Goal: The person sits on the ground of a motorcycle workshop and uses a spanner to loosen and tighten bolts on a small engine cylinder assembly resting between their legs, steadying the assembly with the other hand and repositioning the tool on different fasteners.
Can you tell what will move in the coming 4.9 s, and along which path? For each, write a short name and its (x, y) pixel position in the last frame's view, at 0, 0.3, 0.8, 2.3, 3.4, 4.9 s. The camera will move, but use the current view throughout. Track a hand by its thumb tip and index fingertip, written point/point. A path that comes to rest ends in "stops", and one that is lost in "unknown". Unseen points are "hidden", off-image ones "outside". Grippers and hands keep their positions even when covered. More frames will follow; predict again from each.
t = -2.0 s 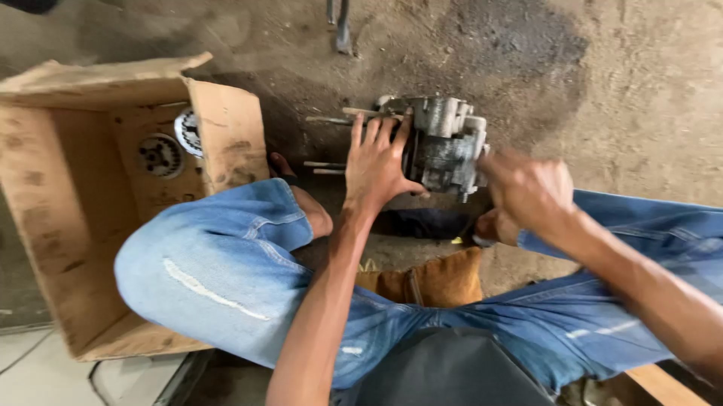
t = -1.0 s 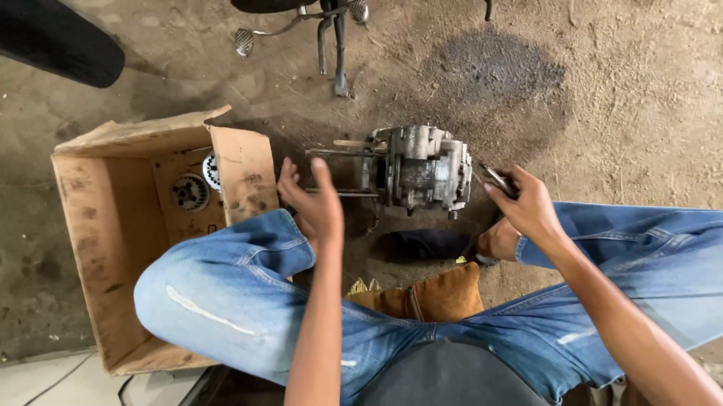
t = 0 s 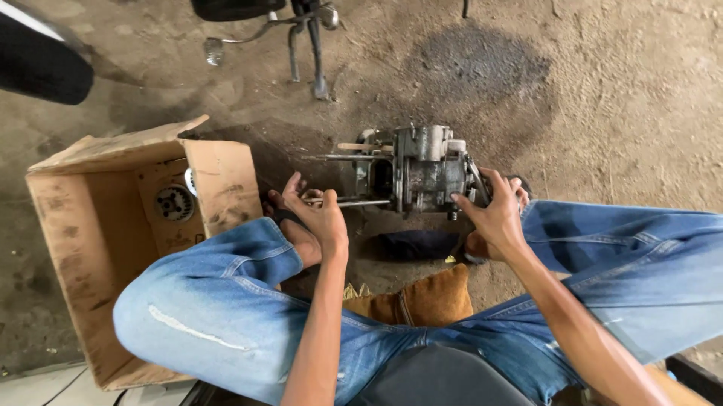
metal spanner: (479, 184) (488, 185) (495, 213) (478, 193) (480, 214) (496, 230)
left hand: (332, 193)/(304, 175) (356, 200)/(321, 161) (365, 199)/(330, 152) (352, 197)/(349, 168) (355, 195)/(353, 169) (352, 195)/(345, 168)
right hand: (453, 200)/(482, 171) (468, 197)/(492, 172) (493, 222)/(503, 200) (476, 199)/(478, 177) (481, 220)/(481, 197) (498, 239)/(499, 223)

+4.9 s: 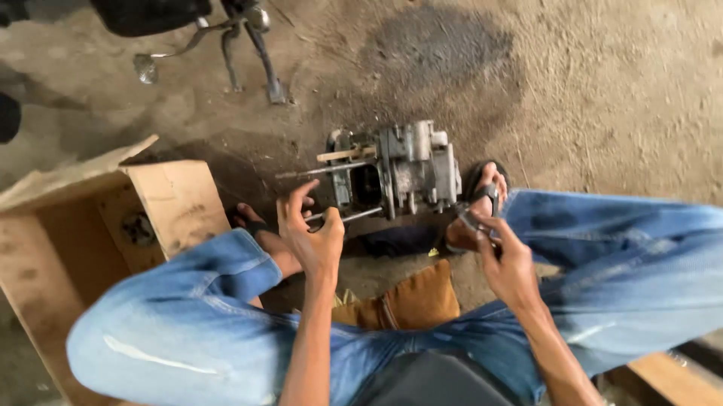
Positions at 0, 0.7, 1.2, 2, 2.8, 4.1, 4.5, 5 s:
metal spanner: (478, 226) (467, 206) (466, 179) (467, 188) (463, 186) (468, 192) (471, 168) (469, 209)
left hand: (322, 202)/(312, 175) (324, 203)/(313, 175) (326, 207)/(315, 176) (327, 210)/(294, 157) (332, 203)/(307, 157) stops
right hand: (480, 235)/(480, 218) (464, 212)/(465, 188) (464, 184)/(465, 158) (462, 193)/(464, 170) (458, 190)/(461, 167) (466, 196)/(466, 174) (465, 170)/(471, 142) (464, 214)/(467, 190)

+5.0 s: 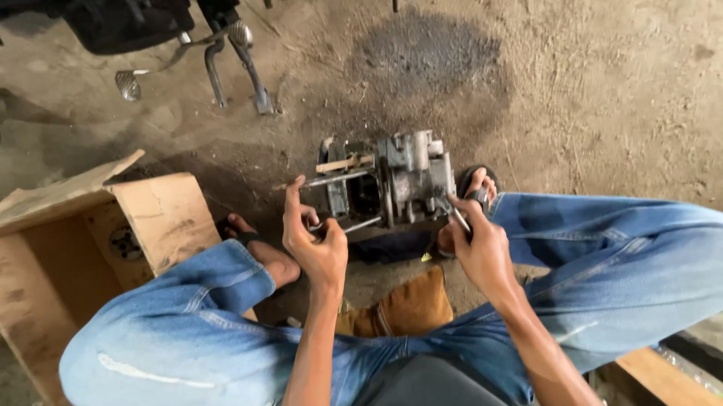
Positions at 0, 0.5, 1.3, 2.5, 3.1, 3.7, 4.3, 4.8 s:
metal spanner: (458, 217) (461, 197) (469, 221) (453, 229) (459, 203) (460, 188) (461, 185) (455, 186)
right hand: (453, 221)/(454, 197) (456, 202)/(453, 182) (470, 231)/(467, 207) (448, 235)/(442, 209) (461, 212)/(449, 190) (467, 189)/(458, 180) (466, 190)/(463, 180) (457, 187)/(457, 180)

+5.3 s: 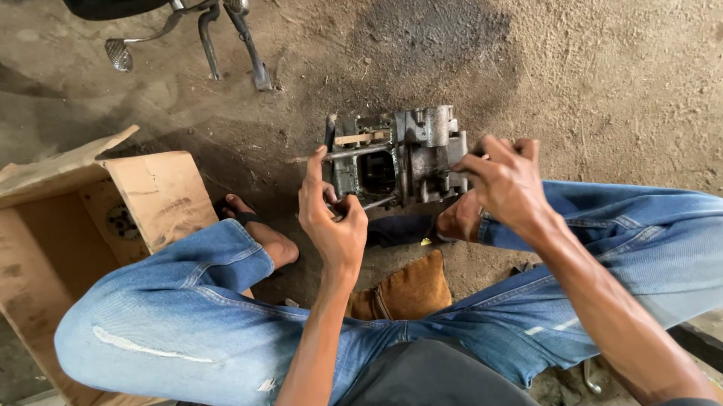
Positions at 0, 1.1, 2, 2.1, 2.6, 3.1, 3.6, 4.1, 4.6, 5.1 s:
metal spanner: (454, 171) (465, 168) (468, 161) (469, 168) (474, 157) (469, 191) (471, 178) (477, 182) (447, 193) (455, 183)
right hand: (461, 173)/(456, 166) (483, 173)/(467, 160) (471, 168)/(465, 153) (472, 177)/(463, 160) (473, 162)/(469, 147) (471, 194)/(466, 177) (469, 182)/(472, 174) (469, 180)/(467, 163) (453, 200)/(448, 180) (461, 188)/(456, 162)

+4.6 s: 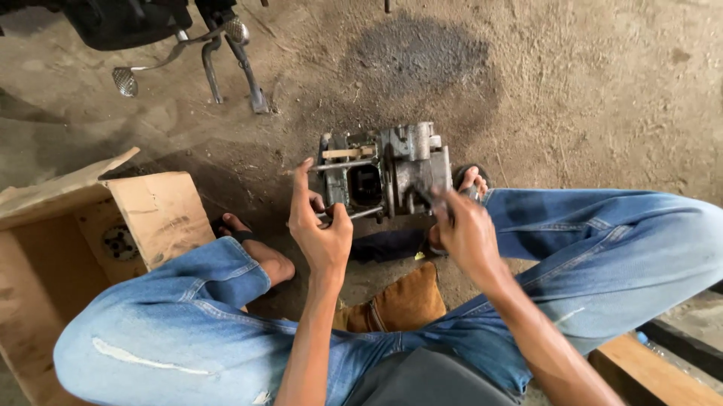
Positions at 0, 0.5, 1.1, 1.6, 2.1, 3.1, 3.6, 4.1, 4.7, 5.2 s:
metal spanner: (434, 202) (440, 191) (445, 205) (441, 197) (436, 218) (442, 211) (440, 200) (448, 208) (443, 204) (439, 200)
left hand: (333, 206)/(304, 158) (341, 208)/(312, 161) (354, 202)/(311, 165) (365, 209)/(317, 165) (372, 217)/(320, 158) (372, 215)/(324, 157) (375, 216)/(327, 161) (373, 216)/(323, 160) (381, 214)/(332, 158) (378, 215)/(324, 162)
right hand: (440, 208)/(435, 189) (447, 195)/(440, 171) (446, 216)/(445, 193) (439, 204)/(442, 184) (440, 234)/(443, 208) (444, 226)/(446, 201) (445, 210)/(441, 189) (452, 222)/(448, 199) (453, 218)/(449, 206) (450, 210)/(449, 202)

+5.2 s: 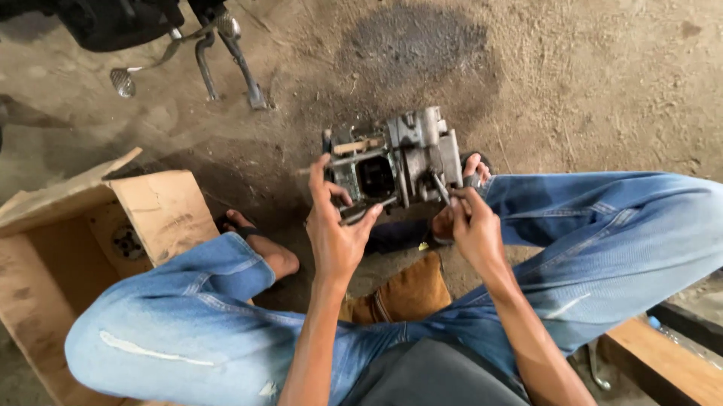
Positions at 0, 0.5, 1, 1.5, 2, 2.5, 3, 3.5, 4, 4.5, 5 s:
metal spanner: (443, 192) (444, 187) (446, 190) (445, 176) (447, 193) (452, 203) (454, 193) (448, 189) (446, 192) (444, 174) (445, 195)
right hand: (455, 201)/(454, 194) (449, 198)/(445, 177) (453, 203)/(449, 188) (454, 180)/(453, 166) (453, 203)/(449, 187) (452, 219)/(457, 211) (457, 204)/(455, 184) (454, 195)/(461, 171) (453, 201)/(451, 189) (450, 181)/(445, 170) (449, 203)/(447, 191)

